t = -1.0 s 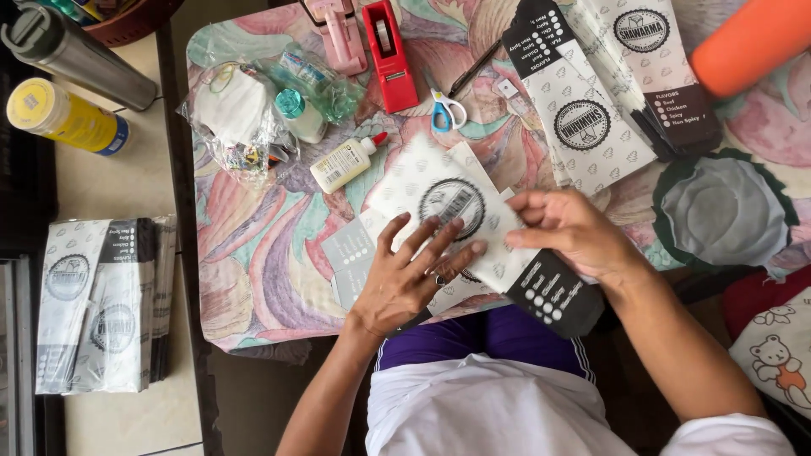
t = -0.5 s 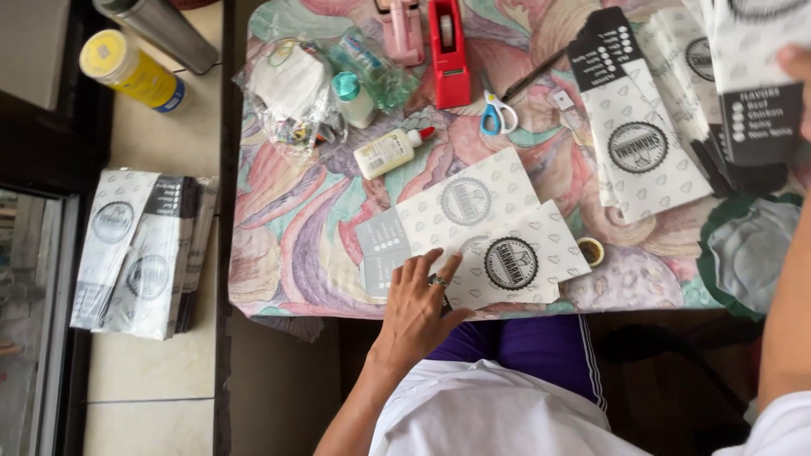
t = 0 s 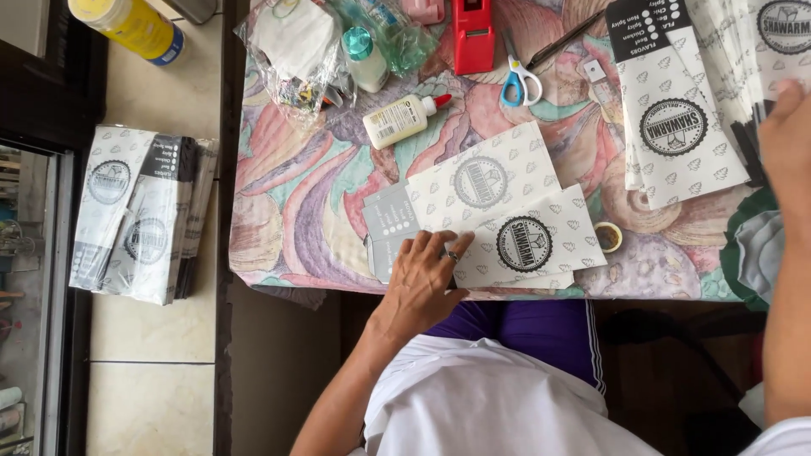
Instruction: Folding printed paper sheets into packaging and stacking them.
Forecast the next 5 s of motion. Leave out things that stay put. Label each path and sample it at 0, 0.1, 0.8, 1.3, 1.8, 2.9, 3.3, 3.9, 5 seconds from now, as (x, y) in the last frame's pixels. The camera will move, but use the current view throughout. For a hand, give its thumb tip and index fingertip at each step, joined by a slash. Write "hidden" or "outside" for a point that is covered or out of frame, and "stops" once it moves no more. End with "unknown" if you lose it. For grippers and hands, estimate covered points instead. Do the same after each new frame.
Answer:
folded shawarma paper package: (760, 62) (779, 47) hidden hidden hidden hidden hidden hidden hidden
folded shawarma sheet with black print: (514, 244) (512, 244) (474, 242) (473, 241) (472, 242) (466, 245) (476, 244) (486, 244) (493, 266)
stack of unfolded printed sheets: (463, 193) (463, 193) (463, 193) (463, 193) (463, 193) (463, 193) (463, 193) (465, 190) (459, 215)
left hand: (464, 287)/(470, 234) (458, 284)/(466, 230) (376, 245)/(348, 220) (409, 289)/(364, 222) (389, 282)/(366, 220) (395, 278)/(365, 222) (390, 250)/(369, 251) (396, 255)/(365, 252) (403, 300)/(373, 298)

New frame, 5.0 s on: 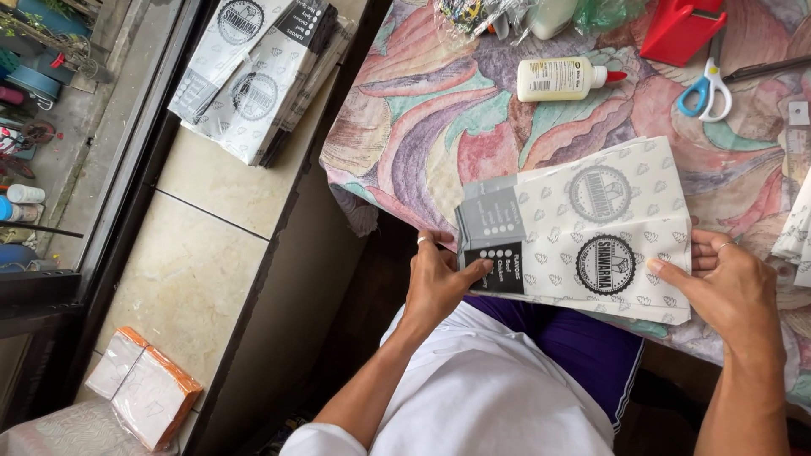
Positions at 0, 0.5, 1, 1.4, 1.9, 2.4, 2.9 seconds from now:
folded shawarma sheet with black print: (578, 267) (576, 255) (580, 236) (570, 238) stops
stack of unfolded printed sheets: (573, 203) (579, 193) (589, 179) stops
left hand: (490, 260)/(453, 246) (496, 234)/(446, 208) (494, 205)/(469, 170) (485, 207)/(460, 188) (484, 216)/(454, 215) (485, 217)/(450, 200) (473, 239)/(450, 232)
right hand: (650, 266)/(689, 236) (649, 264)/(698, 230) (680, 282)/(725, 255) (650, 315)/(664, 312) (618, 323)/(615, 319) (595, 321)/(588, 310) (670, 296)/(703, 277)

